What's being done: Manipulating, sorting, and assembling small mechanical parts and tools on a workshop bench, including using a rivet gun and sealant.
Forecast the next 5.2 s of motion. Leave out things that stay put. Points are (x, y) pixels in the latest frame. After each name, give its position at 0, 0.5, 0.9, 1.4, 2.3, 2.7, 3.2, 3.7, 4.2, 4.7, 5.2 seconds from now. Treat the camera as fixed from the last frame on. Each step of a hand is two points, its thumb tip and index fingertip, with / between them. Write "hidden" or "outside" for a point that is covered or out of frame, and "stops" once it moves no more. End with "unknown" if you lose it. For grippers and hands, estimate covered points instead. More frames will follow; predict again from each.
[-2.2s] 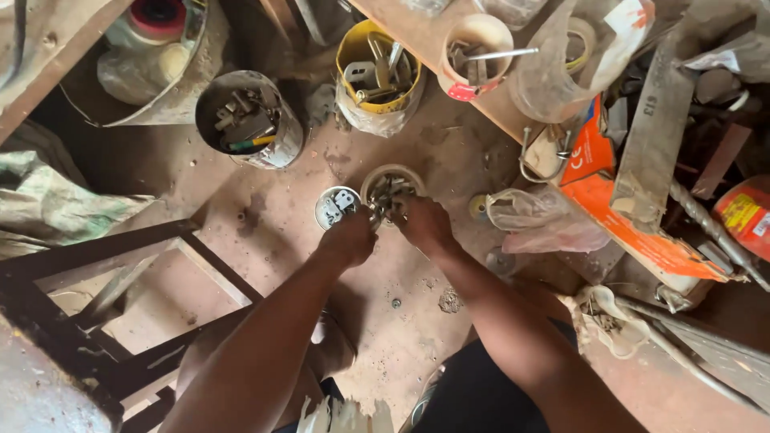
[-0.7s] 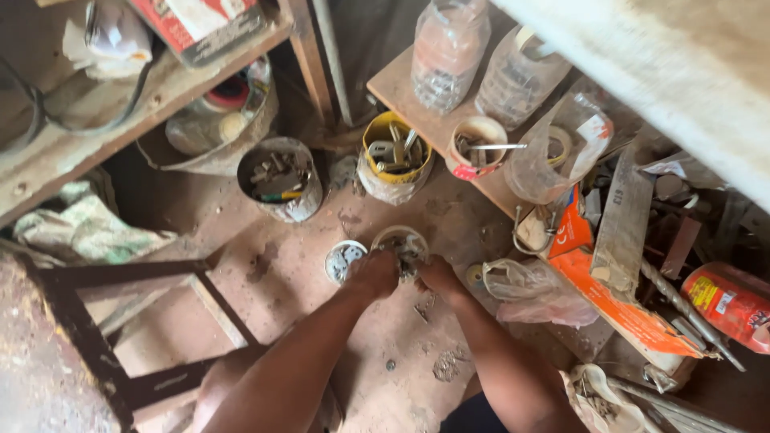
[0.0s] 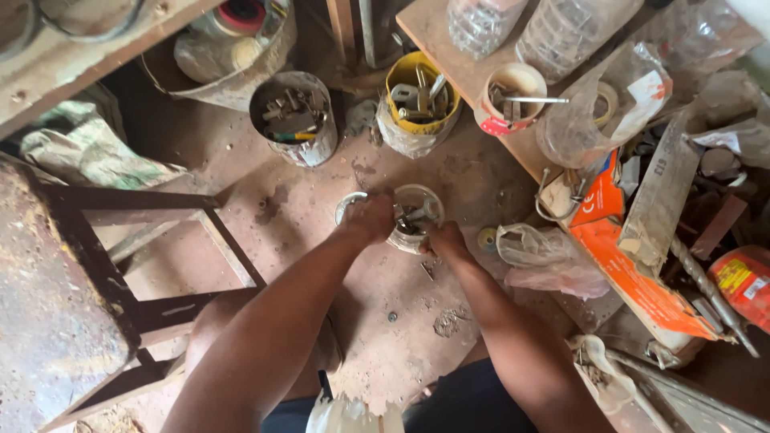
clear plastic jar of metal parts: (414, 218) (419, 212) (429, 174) (390, 176) outside hidden hidden hidden outside hidden outside
left hand: (398, 212)/(389, 199) (416, 212)/(402, 192) (407, 101)/(396, 109) (369, 108)/(350, 128) unknown
right hand: (427, 222)/(424, 241) (434, 224)/(428, 237) (449, 200)/(452, 193) (419, 216)/(439, 216) outside outside outside outside outside unknown

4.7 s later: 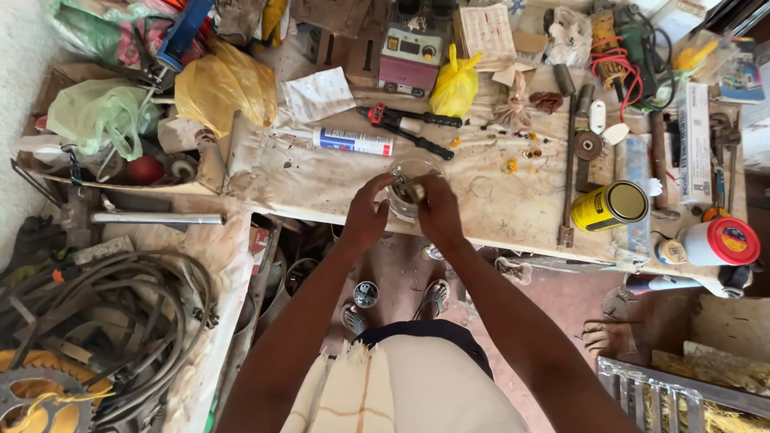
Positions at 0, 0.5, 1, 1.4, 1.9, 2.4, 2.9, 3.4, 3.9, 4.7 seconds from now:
long steel ring spanner: hidden (406, 156) (359, 155) (368, 183) (441, 168) (494, 201) (549, 189) (544, 192) (555, 193) (555, 193)
shorter steel ring spanner: hidden hidden hidden (438, 178) (456, 172) (507, 196) (559, 189) (553, 188) (562, 189) (562, 189)
left hand: (385, 202)/(393, 177) (411, 175)/(412, 179) (362, 169)/(370, 159) (374, 178)/(382, 180) (450, 170)/(458, 174) (500, 197)/(506, 196) (491, 203)/(486, 195) (471, 202)/(467, 197) (419, 181)/(418, 173) (400, 194)/(409, 172)
right hand: (422, 197)/(416, 180) (430, 141)/(433, 122) (402, 206)/(412, 201) (463, 171)/(466, 171) (451, 237)/(465, 218) (490, 226)/(483, 227) (541, 204)/(535, 205) (537, 205)/(550, 197) (528, 208)/(526, 199) (422, 190)/(425, 191)

